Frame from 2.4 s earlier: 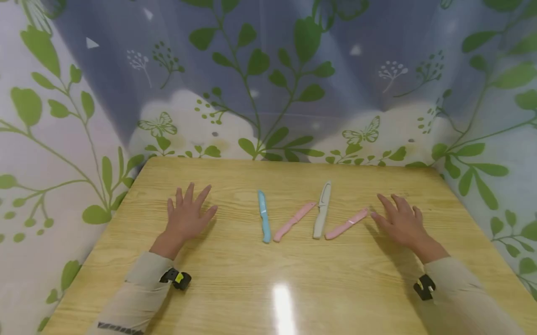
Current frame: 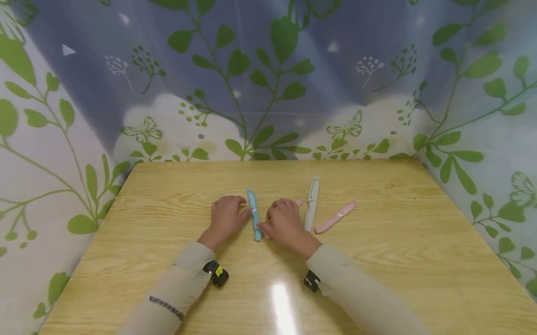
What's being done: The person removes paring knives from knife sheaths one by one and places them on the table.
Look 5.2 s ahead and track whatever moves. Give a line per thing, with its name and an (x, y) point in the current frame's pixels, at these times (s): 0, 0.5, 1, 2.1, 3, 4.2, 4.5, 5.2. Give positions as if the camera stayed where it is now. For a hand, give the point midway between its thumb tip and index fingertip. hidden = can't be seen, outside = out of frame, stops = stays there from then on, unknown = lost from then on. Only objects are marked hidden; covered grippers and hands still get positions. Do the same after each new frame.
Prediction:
blue-handled paring knife: (256, 222) (256, 222) (256, 221) (252, 212) (257, 217) (260, 220) (260, 224) (262, 227)
blue knife sheath: (252, 200) (252, 201) (251, 201) (245, 189) (255, 184) (257, 188) (258, 192) (259, 195)
left hand: (250, 203) (250, 205) (251, 205) (249, 192) (260, 188) (263, 194) (263, 197) (265, 200)
right hand: (264, 221) (259, 229) (260, 228) (256, 221) (255, 224) (256, 224) (256, 226) (257, 230)

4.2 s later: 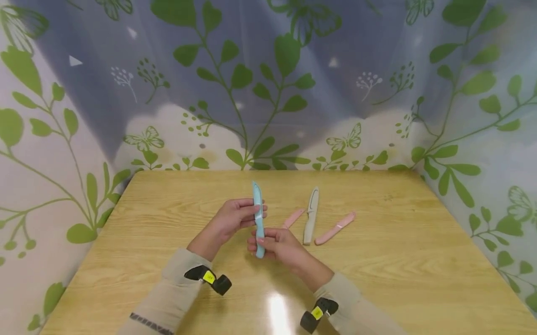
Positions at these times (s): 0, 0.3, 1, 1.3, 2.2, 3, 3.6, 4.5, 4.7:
blue-handled paring knife: (260, 230) (261, 234) (262, 237) (261, 237) (262, 238) (274, 233) (277, 229) stops
blue knife sheath: (258, 197) (259, 202) (260, 205) (261, 205) (260, 205) (250, 217) (253, 227) stops
left hand: (263, 203) (264, 206) (266, 210) (267, 210) (265, 211) (256, 213) (254, 222) (254, 227) (252, 228)
right hand: (256, 233) (256, 236) (257, 240) (256, 241) (258, 242) (277, 234) (285, 225) stops

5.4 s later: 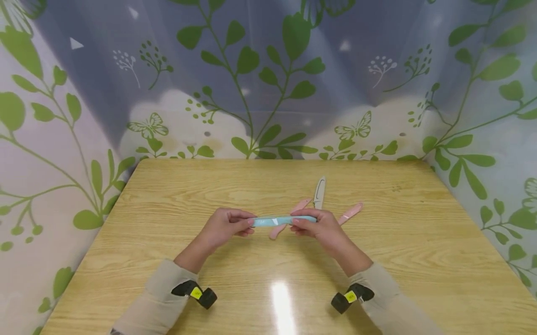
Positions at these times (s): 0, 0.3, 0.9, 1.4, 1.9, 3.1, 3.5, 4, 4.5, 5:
blue-handled paring knife: (286, 221) (287, 220) (288, 221) (290, 221) (293, 222) (294, 219) (298, 213) (291, 206) stops
blue knife sheath: (261, 222) (259, 223) (257, 223) (256, 223) (253, 224) (241, 222) (240, 221) (236, 222) stops
left hand: (255, 218) (253, 217) (251, 219) (250, 219) (247, 218) (236, 217) stops
right hand: (292, 215) (293, 215) (294, 216) (295, 216) (298, 217) (299, 215) (304, 212) (298, 208) (289, 207) (287, 211)

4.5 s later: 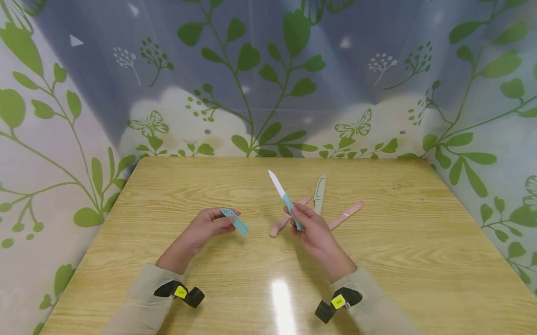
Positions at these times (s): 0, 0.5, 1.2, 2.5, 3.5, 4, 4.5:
blue-handled paring knife: (289, 203) (293, 205) (295, 213) (264, 222) (239, 232) (233, 236) (233, 239)
blue knife sheath: (237, 221) (236, 223) (235, 228) (229, 228) (213, 234) (208, 236) (208, 239)
left hand: (239, 214) (239, 215) (237, 212) (230, 217) (216, 222) (212, 225) (211, 229)
right hand: (290, 204) (287, 209) (284, 215) (261, 226) (234, 236) (227, 241) (225, 243)

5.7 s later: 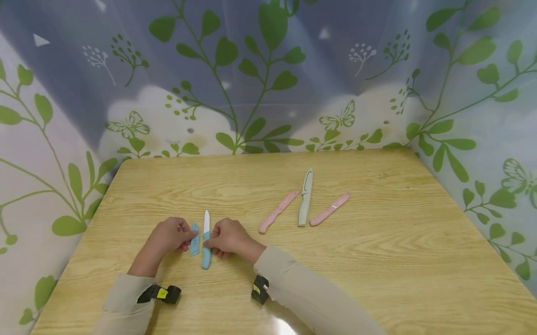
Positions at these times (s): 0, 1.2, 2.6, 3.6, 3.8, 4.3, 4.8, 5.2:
blue-handled paring knife: (206, 240) (203, 268) stops
pink paring knife with sheath: (279, 210) (279, 210) (279, 210) (280, 206) (278, 208) (272, 210) (269, 206) (265, 206)
left hand: (197, 231) (211, 197) (260, 190) (276, 198) (276, 199) (271, 200) (270, 192) (266, 190)
right hand: (212, 241) (238, 224) (272, 220) (268, 224) (268, 225) (269, 226) (268, 225) (265, 224)

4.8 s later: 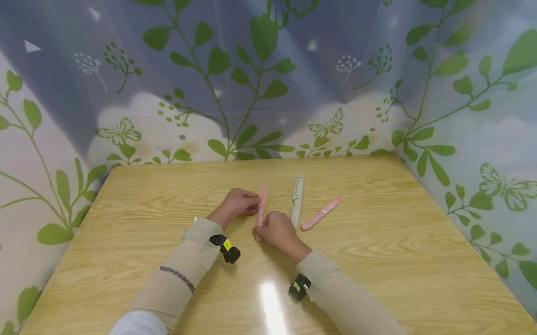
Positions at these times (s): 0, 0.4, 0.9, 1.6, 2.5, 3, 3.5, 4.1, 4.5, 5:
left hand: (261, 197) (258, 195) (259, 194) (255, 192) (255, 194) (257, 195) (250, 197) (242, 205) stops
right hand: (260, 230) (257, 229) (258, 228) (255, 226) (251, 224) (253, 225) (260, 224) (272, 210) (274, 202) (274, 201)

